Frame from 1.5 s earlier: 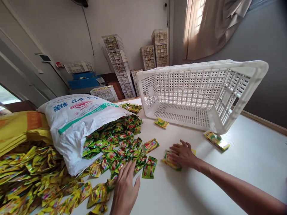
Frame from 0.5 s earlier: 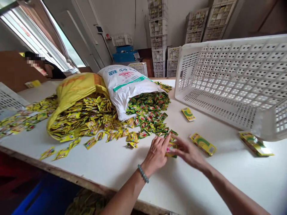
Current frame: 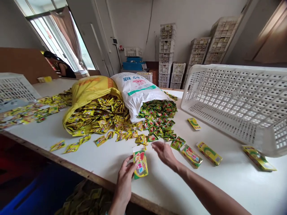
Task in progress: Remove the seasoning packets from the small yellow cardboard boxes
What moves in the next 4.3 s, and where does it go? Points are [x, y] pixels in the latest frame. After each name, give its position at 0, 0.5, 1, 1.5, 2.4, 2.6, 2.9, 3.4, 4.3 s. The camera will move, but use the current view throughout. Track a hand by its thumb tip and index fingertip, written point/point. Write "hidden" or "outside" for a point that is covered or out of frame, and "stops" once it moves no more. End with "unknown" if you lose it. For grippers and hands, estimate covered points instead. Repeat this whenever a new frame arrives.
small yellow cardboard box: [140, 164] [128, 167] [142, 175] [162, 167] [158, 170] [161, 171] [171, 183] [156, 179] [150, 176]
green seasoning packet: hidden [155, 152] [163, 161] [174, 169] [176, 160] [176, 157] [174, 171] [160, 164] [154, 160]
yellow seasoning packet: hidden hidden hidden hidden [189, 159] [189, 159] [189, 159] [174, 159] [168, 159]
left hand: [140, 161]/[136, 156] [129, 166]/[128, 160] [144, 168]/[142, 167] [168, 168]/[165, 164] [161, 168]/[153, 159] [166, 171]/[158, 164] [175, 179]/[167, 169] [160, 170]/[155, 165] [155, 168]/[150, 163]
right hand: [151, 144]/[151, 149] [157, 152]/[155, 153] [161, 163]/[166, 164] [172, 171]/[175, 172] [177, 160]/[176, 159] [177, 157]/[176, 154] [174, 168]/[171, 166] [169, 154]/[167, 152] unknown

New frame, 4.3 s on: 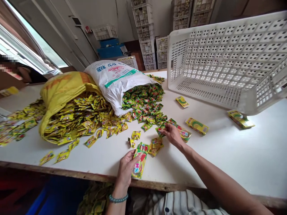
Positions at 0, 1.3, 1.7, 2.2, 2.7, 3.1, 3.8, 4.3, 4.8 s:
small yellow cardboard box: [139, 164] [151, 162] [152, 162] [153, 161] [149, 159] [148, 160] [150, 160] [145, 166] [88, 182]
left hand: [143, 155]/[141, 151] [156, 157]/[154, 149] [157, 155]/[154, 148] [155, 151]/[148, 144] [150, 150]/[146, 146] [147, 150]/[142, 146] [147, 149]/[145, 145] [146, 151]/[142, 146] [97, 175]/[93, 173]

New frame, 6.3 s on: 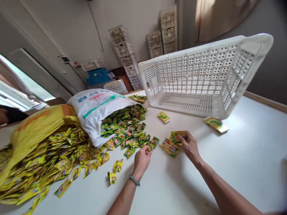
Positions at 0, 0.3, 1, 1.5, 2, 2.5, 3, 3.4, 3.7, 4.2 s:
small yellow cardboard box: [170, 148] [172, 148] [164, 157] [180, 163] [164, 156] [161, 164] [161, 165] [160, 167] [159, 164] [157, 161]
bunch of yellow and green seasoning packets: [170, 141] [184, 130] [174, 139] [174, 138] [177, 136] [170, 148] [167, 148] [162, 153] hidden hidden
left hand: [150, 151]/[151, 151] [169, 141]/[163, 138] [166, 163]/[160, 153] [178, 158]/[166, 151] [168, 159]/[161, 149] [164, 161]/[162, 154] [165, 161]/[162, 154] [164, 160]/[161, 152] [162, 157]/[159, 151] [159, 156]/[153, 147]

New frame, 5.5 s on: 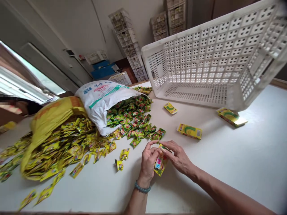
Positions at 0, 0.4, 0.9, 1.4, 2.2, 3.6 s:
small yellow cardboard box: [160, 162] outside hidden hidden hidden hidden
yellow seasoning packet: [119, 165] [119, 165] [122, 162] [153, 153] [171, 138] [209, 115]
green seasoning packet: [159, 134] [159, 134] [155, 146] [164, 146] stops
left hand: [160, 148]/[155, 142] [103, 193]/[101, 188] [123, 163]/[123, 161] [153, 153]/[149, 150] [164, 140]/[165, 140] [195, 135]/[191, 130]
right hand: [161, 150]/[156, 145] [159, 152]/[154, 146] [158, 154]/[154, 154] [164, 143]/[163, 144] [168, 141]/[173, 143] [207, 113]/[207, 115]

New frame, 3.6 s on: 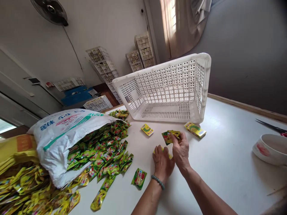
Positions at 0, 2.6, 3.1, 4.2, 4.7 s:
small yellow cardboard box: [163, 153] [143, 186] [139, 197] stops
right hand: [172, 134]/[174, 135] [142, 170]/[146, 176] [140, 177]/[144, 184] [138, 173]/[139, 183] [138, 176]/[140, 180]

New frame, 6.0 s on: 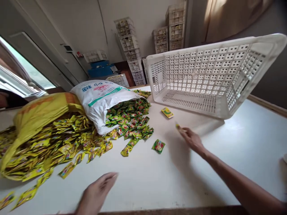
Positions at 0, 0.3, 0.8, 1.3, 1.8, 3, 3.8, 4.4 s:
small yellow cardboard box: [180, 129] [134, 160] [118, 184] [114, 192] [112, 188] [115, 189] [111, 196] hidden
green seasoning packet: [158, 146] [158, 146] [137, 153] [125, 169] [120, 167] [122, 168] hidden hidden
yellow seasoning packet: [126, 150] [126, 150] [126, 150] [126, 150] [126, 150] [134, 155] [121, 171] hidden
left hand: [125, 173]/[123, 171] [136, 156]/[137, 151] [122, 172]/[125, 169] [121, 176]/[126, 173] [117, 174]/[120, 170] [120, 175]/[122, 170] [120, 179]/[123, 171] unknown
right hand: [181, 132]/[180, 131] [140, 152]/[144, 161] [137, 153]/[144, 152] [126, 170]/[129, 170] [137, 146]/[134, 148] [131, 154]/[135, 148] [125, 170]/[121, 163] unknown

